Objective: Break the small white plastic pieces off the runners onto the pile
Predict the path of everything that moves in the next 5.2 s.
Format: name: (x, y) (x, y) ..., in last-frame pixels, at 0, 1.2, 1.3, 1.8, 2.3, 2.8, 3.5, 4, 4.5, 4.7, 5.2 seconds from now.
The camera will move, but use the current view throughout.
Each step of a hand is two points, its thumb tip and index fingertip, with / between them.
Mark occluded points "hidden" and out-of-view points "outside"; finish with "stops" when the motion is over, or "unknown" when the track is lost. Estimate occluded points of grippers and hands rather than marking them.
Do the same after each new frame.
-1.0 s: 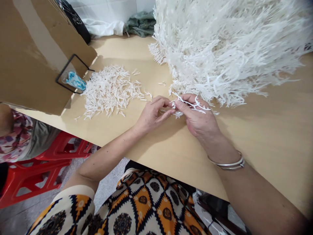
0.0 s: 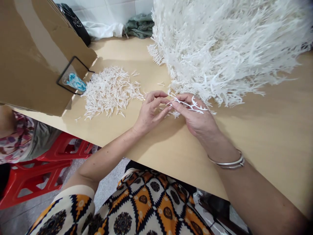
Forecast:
white branched plastic runner: (187, 105) (185, 107) (191, 104) (181, 106) (172, 98) (170, 101) (170, 101) (167, 104) (174, 100) (183, 99) (242, 100)
left hand: (173, 109)/(170, 104) (178, 113)/(171, 114) (181, 120)/(175, 121) (154, 100)/(151, 96) (168, 101)/(164, 103) (164, 99)/(162, 97) (168, 104)/(163, 95) (167, 101)/(166, 99) (158, 94)/(156, 94) (156, 93)/(153, 94) (166, 112)/(169, 114)
right hand: (171, 103)/(174, 102) (173, 100)/(177, 100) (178, 96)/(183, 97) (185, 111)/(187, 96) (170, 108)/(175, 90) (169, 107)/(179, 95) (167, 110)/(164, 103) (167, 107)/(164, 104) (181, 96)/(180, 94) (188, 93)/(190, 89) (232, 85)/(230, 89)

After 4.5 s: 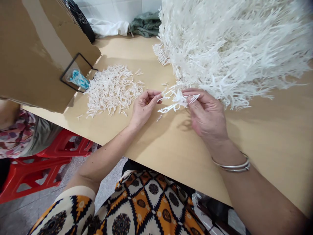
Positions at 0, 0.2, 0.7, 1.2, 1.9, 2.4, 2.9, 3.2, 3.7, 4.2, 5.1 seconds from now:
white branched plastic runner: (178, 101) (188, 100) (253, 103) (177, 114) (177, 115) (172, 115) (173, 116) (170, 118) (173, 115) (174, 113) (178, 113)
left hand: (162, 94)/(159, 94) (160, 94)/(157, 94) (170, 113)/(172, 115) (176, 115)/(163, 120) (170, 113)/(170, 111) (164, 102)/(163, 97) (166, 104)/(165, 107) (148, 92)/(147, 93) (173, 109)/(169, 109) (162, 100)/(161, 98) (175, 112)/(170, 112)
right hand: (186, 97)/(185, 96) (193, 95)/(196, 90) (243, 87)/(239, 92) (172, 110)/(175, 108) (171, 114)/(173, 113) (171, 115)/(173, 110) (173, 116)/(174, 115) (166, 117)/(174, 112) (167, 114)/(178, 109) (172, 113)/(177, 107) (174, 115)/(178, 107)

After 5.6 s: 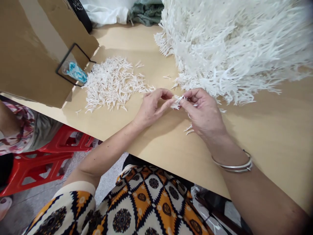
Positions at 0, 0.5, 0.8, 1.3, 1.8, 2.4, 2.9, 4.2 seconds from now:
white branched plastic runner: (179, 102) (180, 101) (181, 99) (189, 97) (183, 100) (181, 101) (191, 97) (182, 101)
left hand: (177, 99)/(171, 99) (174, 105)/(172, 104) (176, 101)/(169, 103) (170, 104)/(165, 107) (176, 101)/(168, 100) (176, 104)/(170, 104) (173, 107)/(168, 109) (164, 94)/(161, 89)
right hand: (177, 100)/(185, 97) (179, 101)/(188, 97) (178, 100)/(189, 95) (188, 99)/(191, 96) (178, 100)/(187, 96) (177, 102)/(186, 97) (188, 96)/(194, 93) (178, 102)/(187, 98)

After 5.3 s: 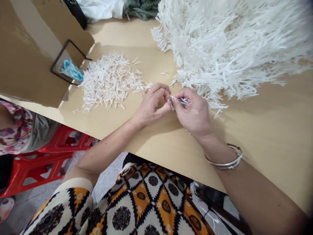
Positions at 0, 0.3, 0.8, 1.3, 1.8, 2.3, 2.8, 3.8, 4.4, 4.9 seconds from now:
white branched plastic runner: (177, 101) (176, 101) (184, 96) (182, 100) (176, 101) (176, 103) (167, 111) (174, 110) (181, 97) (180, 96)
left hand: (169, 102)/(167, 103) (168, 103)/(166, 104) (158, 88)/(154, 81) (174, 98)/(172, 90) (172, 92)/(168, 97) (175, 97)/(170, 99) (146, 79)/(145, 79) (143, 86)/(145, 88) (179, 102)/(170, 96) (176, 99)/(171, 99)
right hand: (173, 100)/(175, 102) (174, 98)/(176, 102) (180, 97)/(185, 92) (173, 99)/(176, 99) (175, 102)/(173, 100) (173, 102)/(173, 102) (165, 110)/(165, 111) (171, 108)/(171, 109) (176, 95)/(178, 96) (175, 96)/(178, 97)

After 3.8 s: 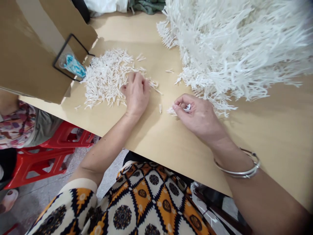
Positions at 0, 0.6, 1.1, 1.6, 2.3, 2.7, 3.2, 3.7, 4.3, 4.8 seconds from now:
white branched plastic runner: (178, 109) (186, 96) (185, 95) (185, 94) (186, 93) (187, 92) (184, 97) (190, 94) (190, 94) (186, 95)
left hand: (147, 83)/(148, 85) (184, 101)/(175, 94) (181, 97)/(176, 97) (181, 100)/(180, 95) (175, 89)/(172, 90) (177, 93)/(171, 95) (171, 92)/(170, 96) (175, 89)/(170, 91) (184, 100)/(177, 101) (161, 85)/(158, 73)
right hand: (175, 107)/(176, 108) (181, 93)/(184, 95) (180, 94)/(184, 95) (182, 93)/(186, 94) (184, 91)/(189, 94) (179, 93)/(185, 90) (176, 96)/(181, 100) (180, 91)/(184, 97) (178, 91)/(185, 97) unknown

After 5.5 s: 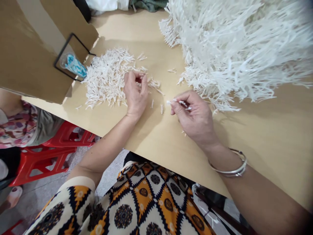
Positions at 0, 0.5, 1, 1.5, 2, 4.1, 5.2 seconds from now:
white branched plastic runner: (178, 104) (189, 97) (167, 114) (197, 114) (172, 121) hidden hidden
white branched plastic runner: hidden hidden hidden hidden hidden (196, 95) (187, 90)
left hand: (147, 76)/(147, 73) (177, 94)/(175, 96) (145, 74)/(143, 74) (172, 89)/(171, 90) (174, 96)/(172, 100) (179, 97)/(177, 95) (169, 92)/(170, 92)
right hand: (172, 101)/(177, 106) (178, 96)/(183, 101) (163, 114)/(162, 116) (253, 75)/(226, 76) (171, 106)/(175, 114) (231, 81)/(233, 73) (232, 84)/(239, 67)

